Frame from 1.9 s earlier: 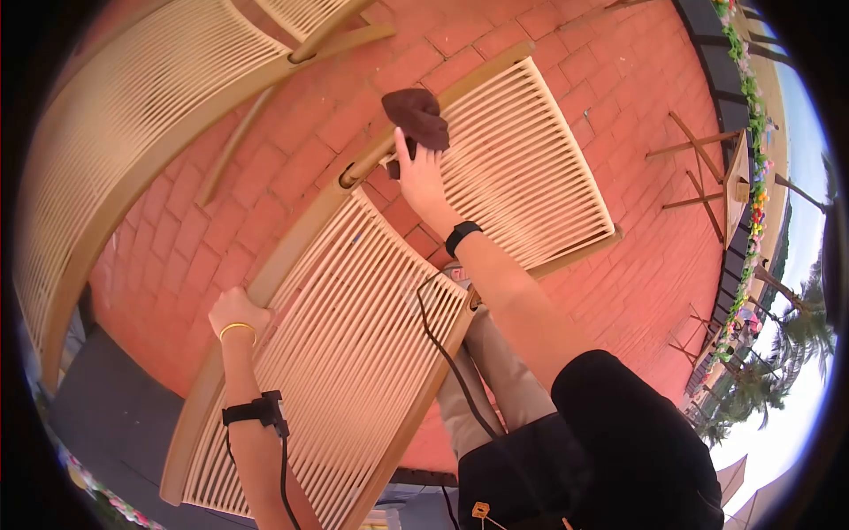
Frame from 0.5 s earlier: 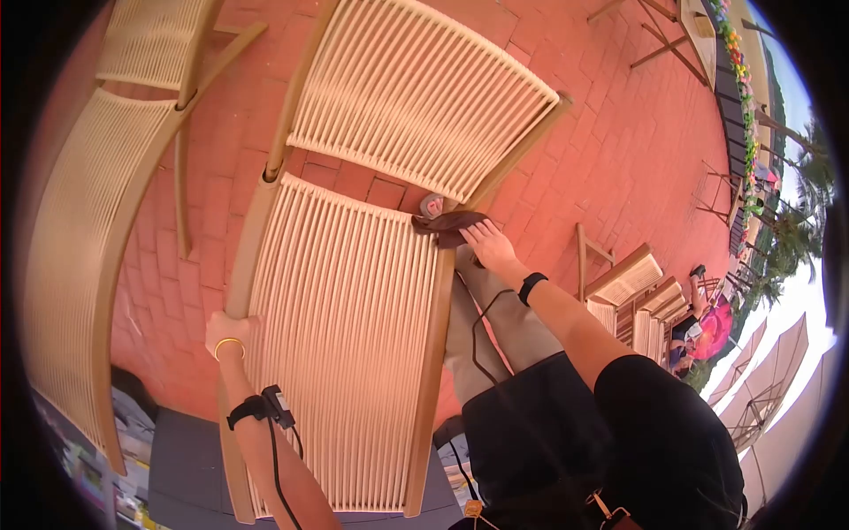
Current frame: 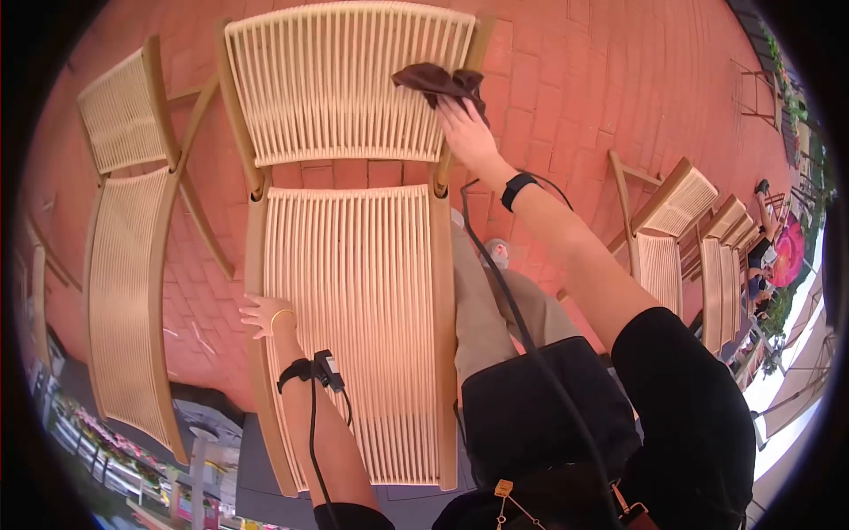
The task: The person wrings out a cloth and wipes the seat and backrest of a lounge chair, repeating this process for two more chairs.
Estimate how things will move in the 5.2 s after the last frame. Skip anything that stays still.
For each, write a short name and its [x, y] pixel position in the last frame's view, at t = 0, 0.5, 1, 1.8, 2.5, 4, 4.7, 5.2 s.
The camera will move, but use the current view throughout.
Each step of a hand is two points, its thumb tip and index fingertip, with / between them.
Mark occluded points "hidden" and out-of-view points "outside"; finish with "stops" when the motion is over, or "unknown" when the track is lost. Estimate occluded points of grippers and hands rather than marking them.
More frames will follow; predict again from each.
dark brown cloth: [442, 83] [496, 387] [672, 394] [643, 475] [614, 513] outside [553, 515] [566, 491]
left hand: [276, 300]/[245, 296] [519, 302]/[490, 284] [654, 387]/[673, 370] [647, 466]/[654, 466] [614, 510]/[606, 516] outside [553, 514]/[553, 509] [566, 488]/[565, 488]
right hand: [450, 129]/[441, 106] [505, 376]/[483, 381] [693, 395]/[697, 382] [623, 501]/[619, 491] [625, 511]/[622, 506] outside [552, 518]/[551, 522] [561, 494]/[561, 499]

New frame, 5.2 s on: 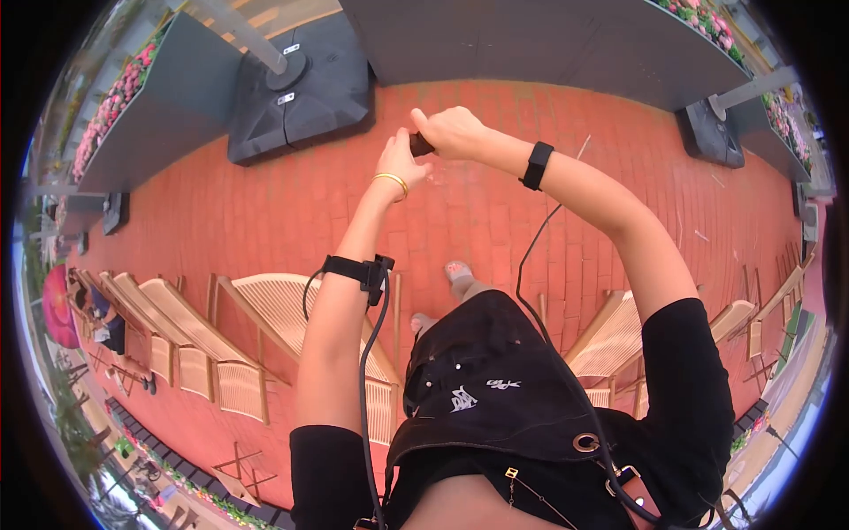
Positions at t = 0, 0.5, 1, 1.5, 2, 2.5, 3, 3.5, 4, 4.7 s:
dark brown cloth: [421, 144] [357, 319] [323, 343] [350, 313] [335, 289] [358, 326] [374, 313] [387, 365] [336, 290] [318, 276]
left hand: [430, 164]/[413, 137] [358, 342]/[346, 350] [314, 366]/[313, 374] [353, 359]/[353, 358] [341, 282]/[320, 275] [358, 328]/[349, 336] [392, 324]/[379, 334] [391, 365]/[384, 376] [330, 283]/[307, 282] [328, 281]/[317, 275]
right hand: [435, 142]/[430, 126] [373, 276]/[371, 280] [294, 294]/[292, 278] [355, 337]/[341, 317] [314, 270]/[317, 263] [335, 256]/[336, 242] [333, 255]/[341, 243] [336, 243]/[344, 228] [338, 251]/[346, 241] [339, 265]/[342, 263]

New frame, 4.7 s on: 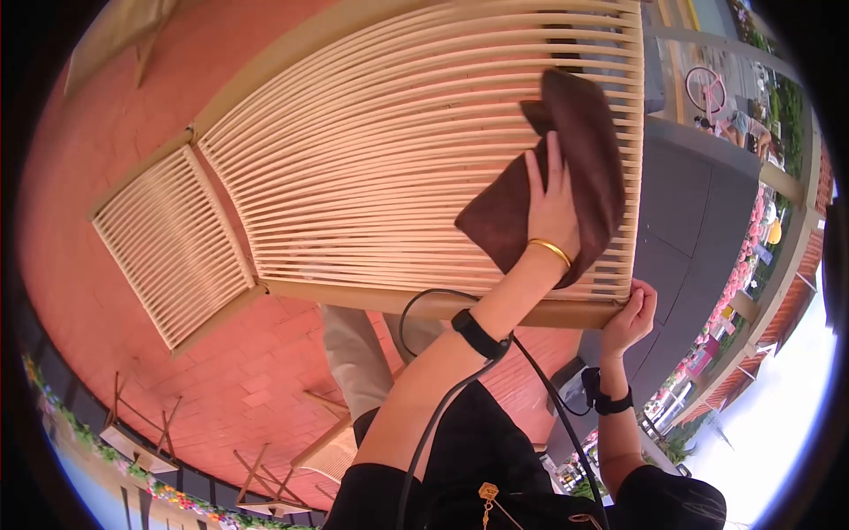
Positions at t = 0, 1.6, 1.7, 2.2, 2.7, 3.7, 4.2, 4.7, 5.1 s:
dark brown cloth: [557, 179] [305, 147] [343, 129] [474, 90] [638, 53] [636, 18] [245, 143] [321, 167] [273, 177]
left hand: [559, 210]/[553, 171] [324, 106]/[285, 134] [361, 102]/[308, 125] [450, 108]/[472, 56] [651, 88]/[651, 36] outside [273, 119]/[260, 124] [341, 178]/[294, 172] [300, 177]/[268, 168]

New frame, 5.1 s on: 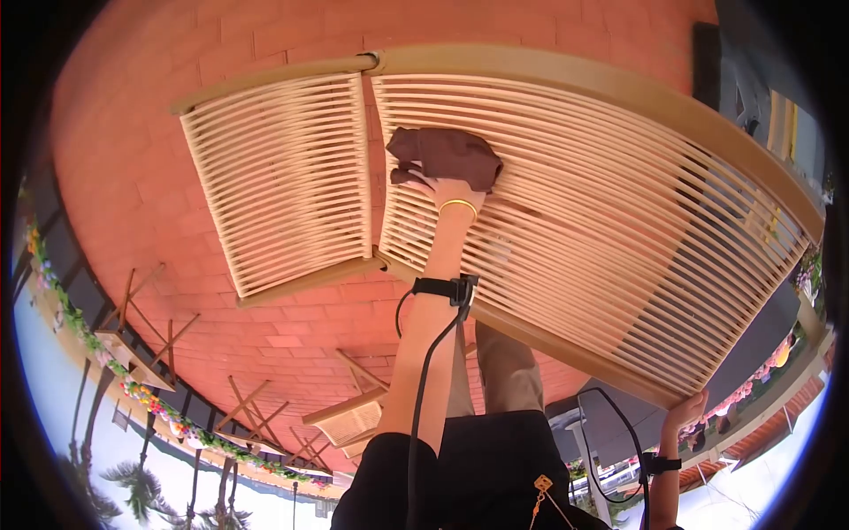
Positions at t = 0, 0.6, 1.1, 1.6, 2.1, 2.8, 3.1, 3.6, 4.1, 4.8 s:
dark brown cloth: [444, 158] [546, 286] [411, 166] [413, 131] [594, 65] [407, 278] [276, 231] [268, 226] [351, 229] [259, 266]
left hand: [483, 176]/[446, 146] [526, 286]/[528, 250] [450, 158]/[422, 144] [409, 132]/[390, 126] [663, 96]/[643, 60] [413, 284]/[410, 254] [230, 260]/[223, 254] [239, 265]/[243, 253] [233, 268]/[244, 264] [269, 282]/[256, 274]
right hand: [703, 392]/[697, 387] [702, 391]/[695, 387] [704, 394]/[697, 389] [703, 393]/[694, 392] [702, 391]/[694, 388] [702, 383]/[697, 378] [665, 390]/[684, 385] [262, 208]/[289, 182] [329, 251]/[349, 234] [241, 275]/[240, 258]

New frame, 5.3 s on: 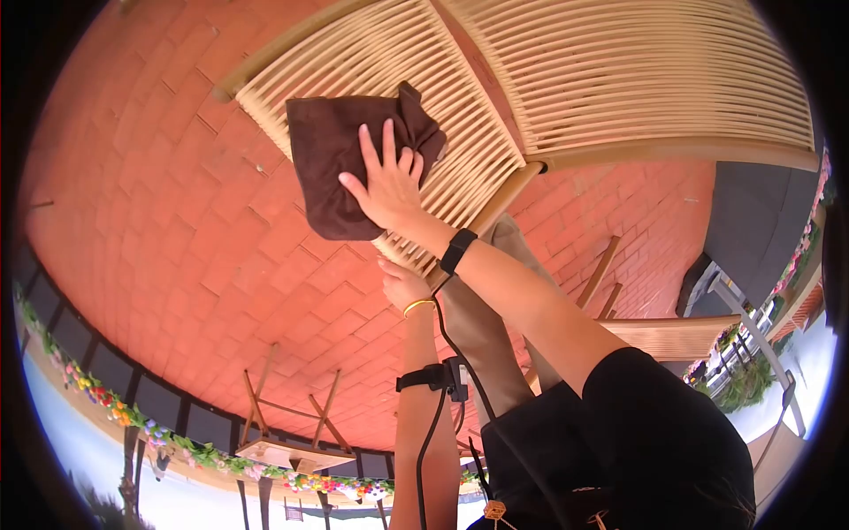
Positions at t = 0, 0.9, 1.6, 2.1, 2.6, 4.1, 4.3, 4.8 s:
dark brown cloth: [358, 159] [271, 97] [308, 94] [371, 145] [252, 479] hidden hidden hidden
left hand: [380, 257]/[400, 265] [387, 259]/[414, 274] [387, 260]/[410, 274] [321, 316]/[325, 315] [283, 412]/[214, 400] unknown
right hand: [343, 176]/[365, 129] [218, 115]/[261, 51] [331, 127]/[312, 87] [340, 169]/[358, 149] [289, 513]/[280, 505] unknown

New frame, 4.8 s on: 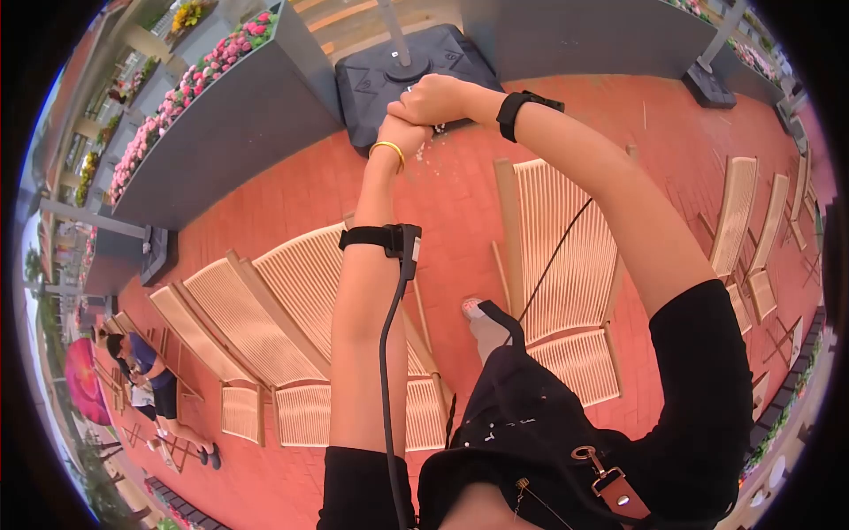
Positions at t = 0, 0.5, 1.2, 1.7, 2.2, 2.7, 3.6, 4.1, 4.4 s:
dark brown cloth: [422, 119] [401, 130] [383, 311] [345, 300] [365, 283] [373, 317] [335, 264] [396, 332] [387, 319]
left hand: [429, 125]/[422, 122] [417, 139]/[414, 139] [393, 335]/[375, 329] [340, 314]/[330, 314] [389, 344]/[384, 347] [381, 340]/[373, 336] [308, 257]/[296, 253] [398, 382]/[400, 388] [419, 436]/[427, 447]
right hand: [408, 109]/[408, 103] [394, 127]/[393, 121] [378, 294]/[376, 294] [319, 248]/[322, 243] [363, 282]/[351, 261] [364, 316]/[365, 300] [321, 217]/[312, 206] [408, 342]/[390, 336] [393, 320]/[379, 312]

